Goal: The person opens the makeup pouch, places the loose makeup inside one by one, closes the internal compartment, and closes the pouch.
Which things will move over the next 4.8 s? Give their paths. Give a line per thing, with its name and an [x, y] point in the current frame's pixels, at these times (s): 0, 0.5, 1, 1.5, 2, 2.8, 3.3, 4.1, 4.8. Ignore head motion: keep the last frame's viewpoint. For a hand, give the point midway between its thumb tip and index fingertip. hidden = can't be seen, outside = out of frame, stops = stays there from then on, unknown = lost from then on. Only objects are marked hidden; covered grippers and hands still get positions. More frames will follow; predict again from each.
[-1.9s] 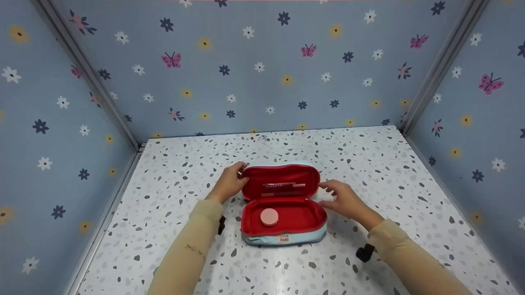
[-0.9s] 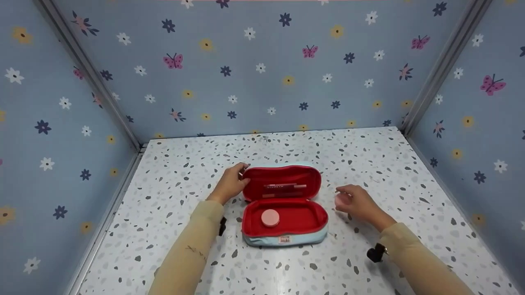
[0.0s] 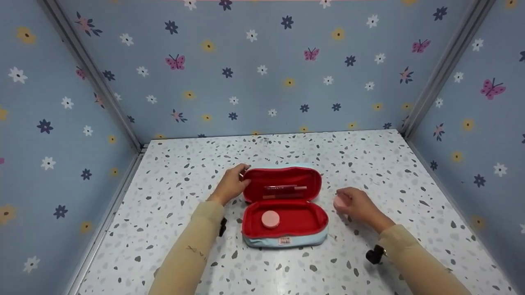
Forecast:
round pink makeup container: [340, 202] [334, 200] [325, 201] [314, 206] [300, 213] [293, 218] stops
right hand: [330, 194] [324, 194] [314, 197] [304, 202] [290, 209] [281, 214] [282, 215] [283, 214] [291, 198]

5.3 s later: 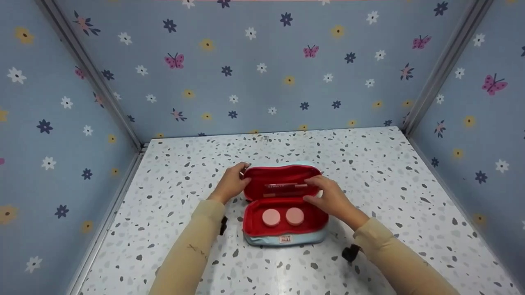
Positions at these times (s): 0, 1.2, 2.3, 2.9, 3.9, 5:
right hand: [299, 185] [307, 173] [305, 168] [307, 169] [296, 173] [280, 175]

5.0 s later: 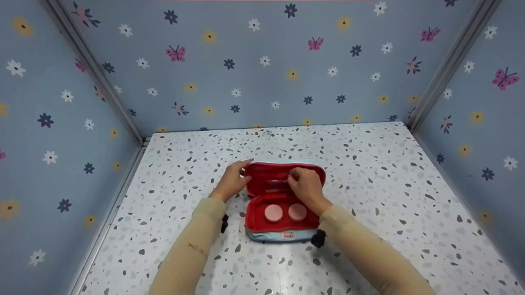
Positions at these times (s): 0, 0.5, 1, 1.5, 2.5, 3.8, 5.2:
left hand: [246, 164] [246, 164] [245, 165] [245, 165] [245, 165] [245, 169] [242, 193]
right hand: [283, 171] [266, 172] [254, 174] [248, 173] [272, 172] [316, 165] [315, 184]

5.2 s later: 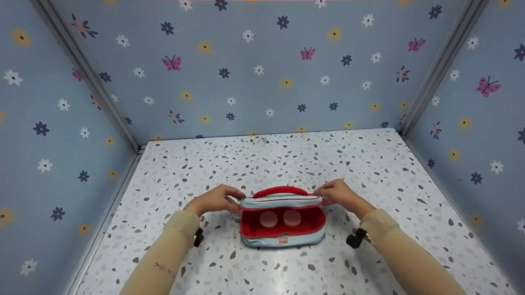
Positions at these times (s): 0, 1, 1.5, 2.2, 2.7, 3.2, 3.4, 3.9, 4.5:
left hand: [237, 200] [242, 194] [245, 194] [267, 203] [263, 214] [262, 217] [262, 217] [262, 217] [272, 218]

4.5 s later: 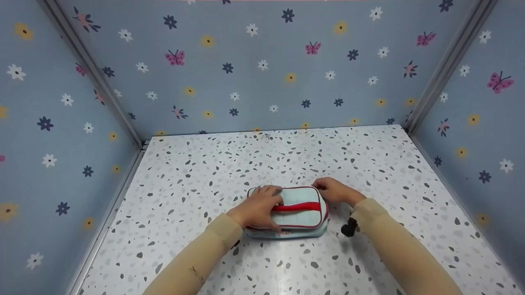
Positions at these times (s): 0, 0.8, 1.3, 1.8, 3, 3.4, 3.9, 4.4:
left hand: [275, 215] [281, 207] stops
right hand: [307, 188] [311, 189] [318, 192] [321, 194] [326, 203] [326, 205] [327, 212] [325, 218]

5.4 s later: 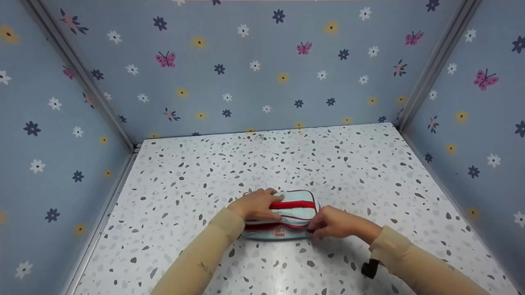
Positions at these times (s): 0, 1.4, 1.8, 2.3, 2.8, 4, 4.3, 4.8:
light blue makeup pouch with red lining: [281, 215] [280, 215] [280, 215] [282, 211] [285, 200] stops
left hand: [278, 203] [278, 203] [278, 202] [278, 199] [277, 187] [290, 208] [285, 208] [285, 207]
right hand: [306, 231] [288, 231] [292, 210] [292, 205] [294, 191] stops

